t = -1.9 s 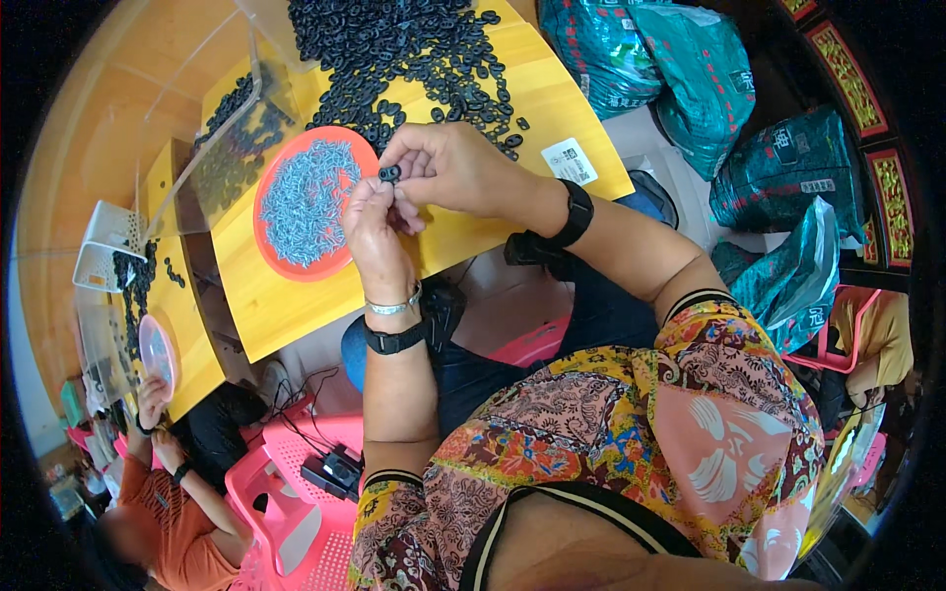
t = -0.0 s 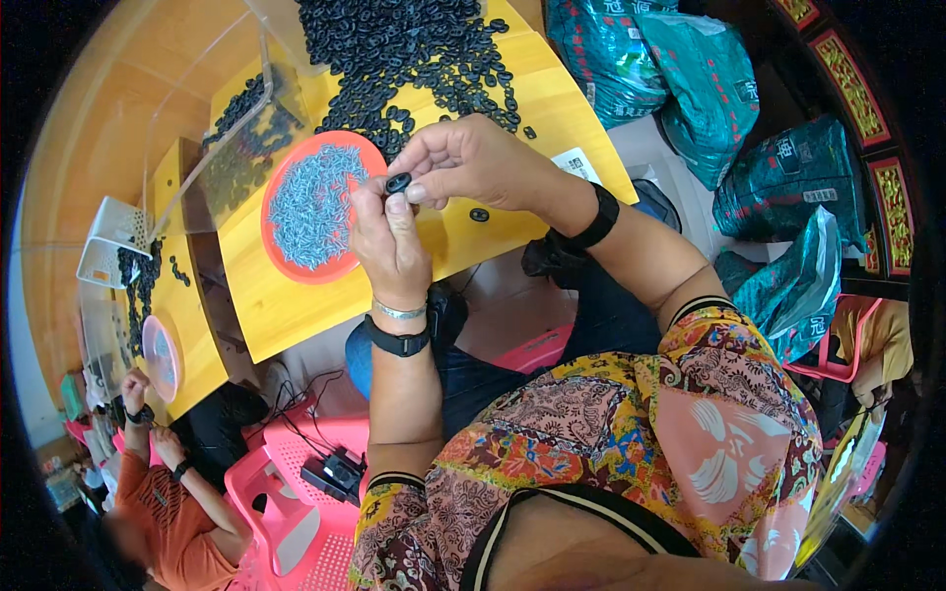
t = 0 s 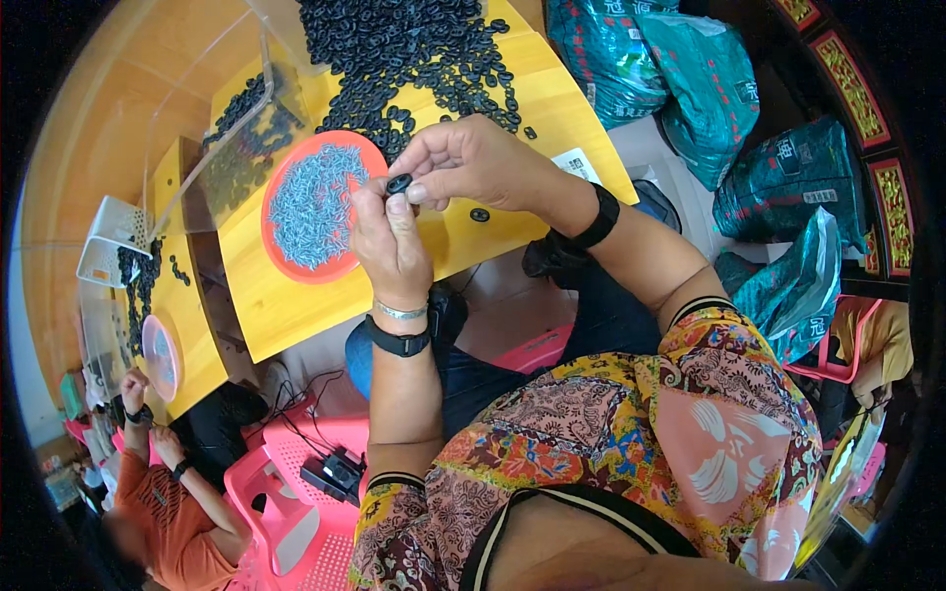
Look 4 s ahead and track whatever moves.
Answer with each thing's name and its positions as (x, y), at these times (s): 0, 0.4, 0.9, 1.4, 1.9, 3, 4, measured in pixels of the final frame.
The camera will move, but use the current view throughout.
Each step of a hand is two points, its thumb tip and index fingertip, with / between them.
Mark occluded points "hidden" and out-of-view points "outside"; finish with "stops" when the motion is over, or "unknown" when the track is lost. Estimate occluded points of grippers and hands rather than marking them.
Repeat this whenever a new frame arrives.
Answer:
small black plastic insert: hidden hidden hidden hidden hidden (376, 175) (305, 205)
left hand: (397, 194)/(394, 183) (407, 191)/(407, 184) (389, 178)/(402, 183) (347, 180)/(364, 184) unknown
right hand: (409, 196)/(394, 181) (423, 193)/(408, 183) (288, 76)/(280, 61) (435, 120)/(434, 115) (464, 162)/(460, 153) (384, 178)/(382, 172) (348, 179)/(352, 173)

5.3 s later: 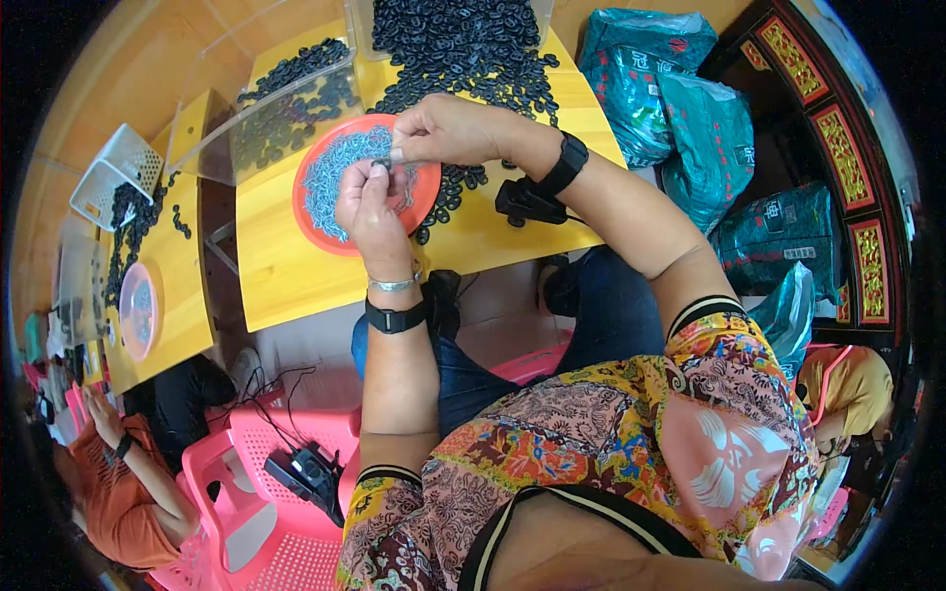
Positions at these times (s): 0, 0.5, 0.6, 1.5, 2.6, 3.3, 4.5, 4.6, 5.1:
small black plastic insert: (380, 165) (392, 163) (396, 164) (402, 165) (398, 165) (433, 176) stops
left hand: (376, 167)/(386, 168) (391, 163)/(400, 173) (396, 164)/(404, 174) (401, 167)/(408, 178) (395, 166)/(405, 171) (430, 176)/(438, 183) stops
right hand: (400, 160)/(410, 160) (407, 150)/(405, 145) (409, 152)/(405, 146) (412, 158)/(412, 151) (459, 163)/(452, 160) (456, 160)/(443, 148) (457, 160)/(441, 156) (455, 163)/(440, 157) (455, 172)/(442, 163)

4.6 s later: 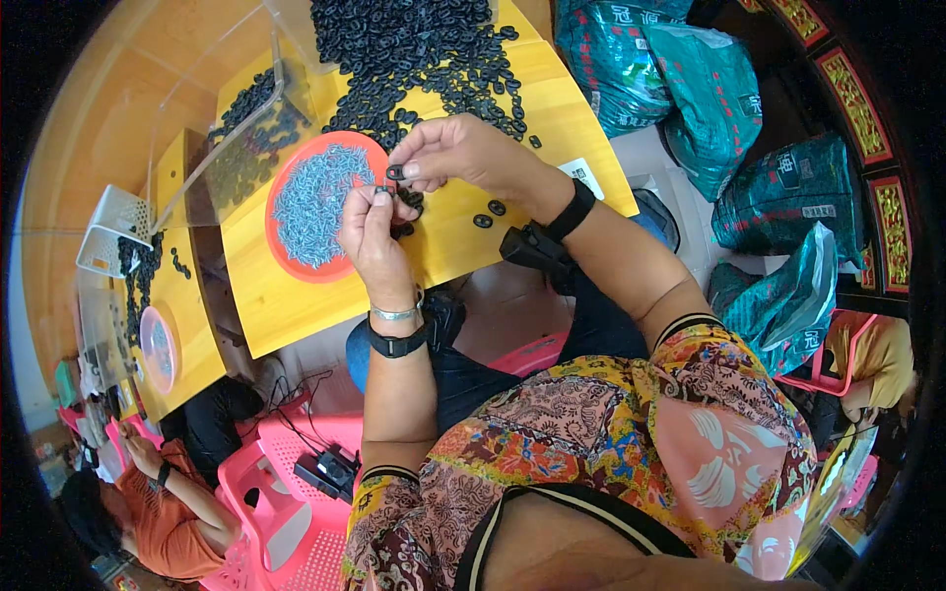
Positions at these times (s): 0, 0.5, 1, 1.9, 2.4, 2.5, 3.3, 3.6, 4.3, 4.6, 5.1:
black oval plastic cord lock shell: (396, 171) (398, 180) (400, 164) (394, 174) (393, 181) (393, 184) (396, 178) (399, 183) (402, 199) (408, 193) (281, 61)
left hand: (380, 192)/(392, 199) (381, 195)/(391, 199) (384, 195)/(394, 205) (390, 191)/(399, 208) (387, 193)/(399, 205) (386, 192)/(399, 204) (396, 190)/(398, 183) (401, 194)/(394, 183) (405, 210)/(396, 196) (406, 197)/(408, 198) (461, 195)/(462, 196)
right hand: (408, 172)/(395, 167) (411, 181)/(397, 173) (412, 159)/(401, 159) (403, 174)/(394, 168) (405, 193)/(395, 182) (404, 200)/(394, 185) (410, 192)/(392, 175) (418, 199)/(394, 180) (420, 211)/(397, 199) (418, 204)/(400, 192) (299, 57)/(287, 47)

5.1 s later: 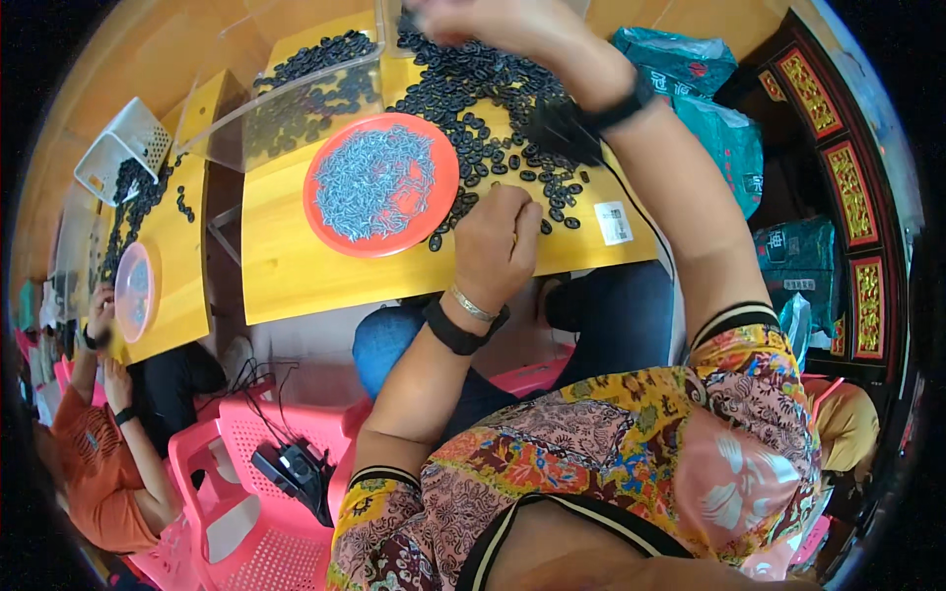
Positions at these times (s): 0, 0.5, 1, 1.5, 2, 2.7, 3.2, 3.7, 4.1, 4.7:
small black plastic insert: hidden hidden hidden hidden (470, 177) (467, 184) (457, 179) (471, 182) (417, 172) (383, 171)
left hand: (531, 205)/(530, 207) (463, 173)/(471, 186) (456, 169)/(466, 183) (464, 168)/(472, 181) (456, 174)/(467, 185) (459, 177)/(475, 180) (451, 174)/(454, 184) (470, 181)/(477, 193) (413, 170)/(423, 177) (374, 173)/(380, 176)
right hand: (433, 22)/(417, 9) (510, 113)/(507, 112) (520, 144)/(517, 135) (504, 151)/(509, 148) (483, 172)/(475, 174) (482, 186)/(474, 182) (482, 183)/(475, 178) (484, 186)/(482, 185) (480, 178)/(473, 169) (421, 181)/(419, 176)

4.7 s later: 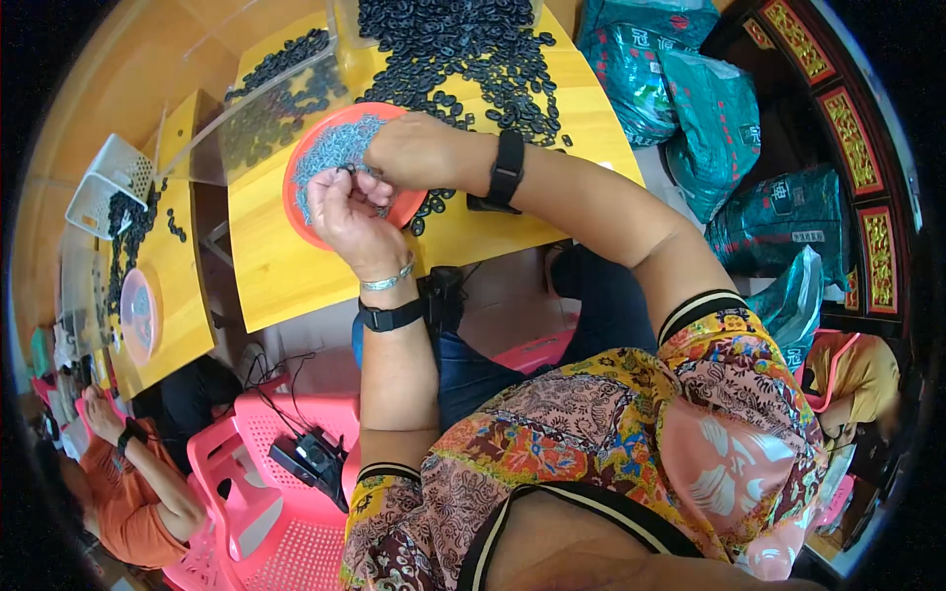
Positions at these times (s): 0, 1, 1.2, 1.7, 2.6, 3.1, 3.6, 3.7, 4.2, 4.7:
small black plastic insert: (346, 170) (321, 178) (317, 180) (322, 175) (328, 174) (322, 175) (323, 174) (323, 174) (371, 159) (420, 166)
left hand: (337, 173)/(343, 175) (313, 181)/(317, 182) (309, 184)/(310, 184) (313, 183)/(314, 180) (321, 177)/(322, 176) (314, 180)/(314, 179) (314, 180)/(315, 179) (314, 181)/(315, 179) (367, 162)/(372, 165) (413, 166)/(423, 175)
right hand: (391, 171)/(389, 166) (385, 143)/(380, 137) (382, 149)/(371, 143) (373, 163)/(364, 158) (379, 153)/(366, 145) (378, 145)/(370, 138) (392, 179)/(396, 174) (391, 182)/(394, 175) (401, 141)/(407, 142) (431, 154)/(431, 160)

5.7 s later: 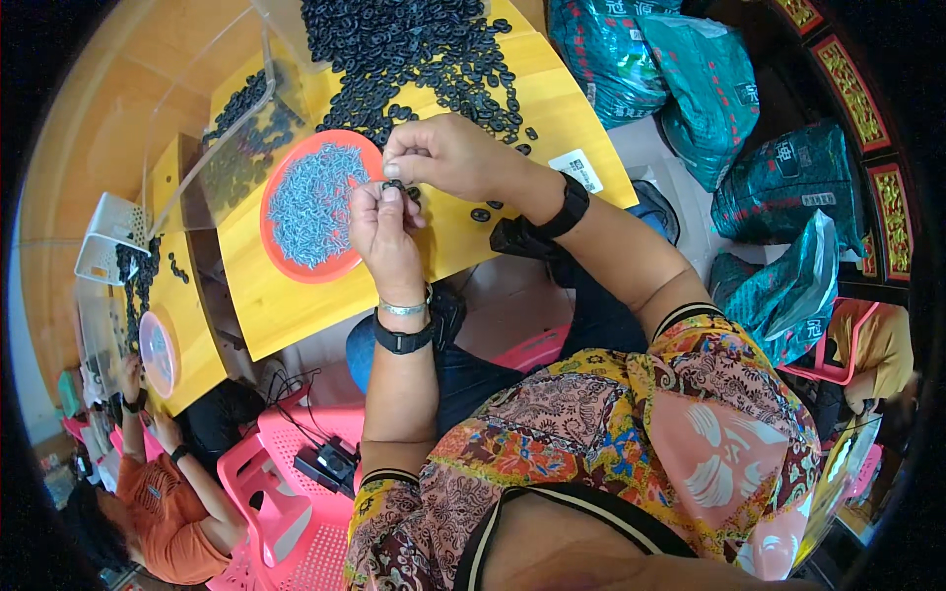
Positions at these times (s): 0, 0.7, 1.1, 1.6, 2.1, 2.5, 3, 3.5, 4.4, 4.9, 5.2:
small black plastic insert: (392, 185) (390, 187) (399, 185) (402, 187) (388, 186) (376, 189) (369, 191) (369, 193) (377, 192) (385, 191) (389, 192)
left hand: (389, 187)/(397, 195) (391, 188)/(401, 196) (396, 188)/(405, 198) (401, 190)/(410, 199) (389, 188)/(398, 193) (373, 191)/(383, 197) (362, 193)/(369, 198) (362, 195)/(368, 198) (371, 194)/(380, 196) (377, 195)/(389, 198) (381, 194)/(393, 197)
right hand: (393, 172)/(395, 171) (398, 168)/(403, 163) (404, 173)/(410, 167) (406, 179)/(414, 172) (398, 165)/(393, 172) (429, 151)/(425, 144) (442, 178)/(428, 169) (466, 130)/(456, 122) (446, 143)/(446, 131) (420, 138)/(407, 135) (417, 142)/(400, 143)

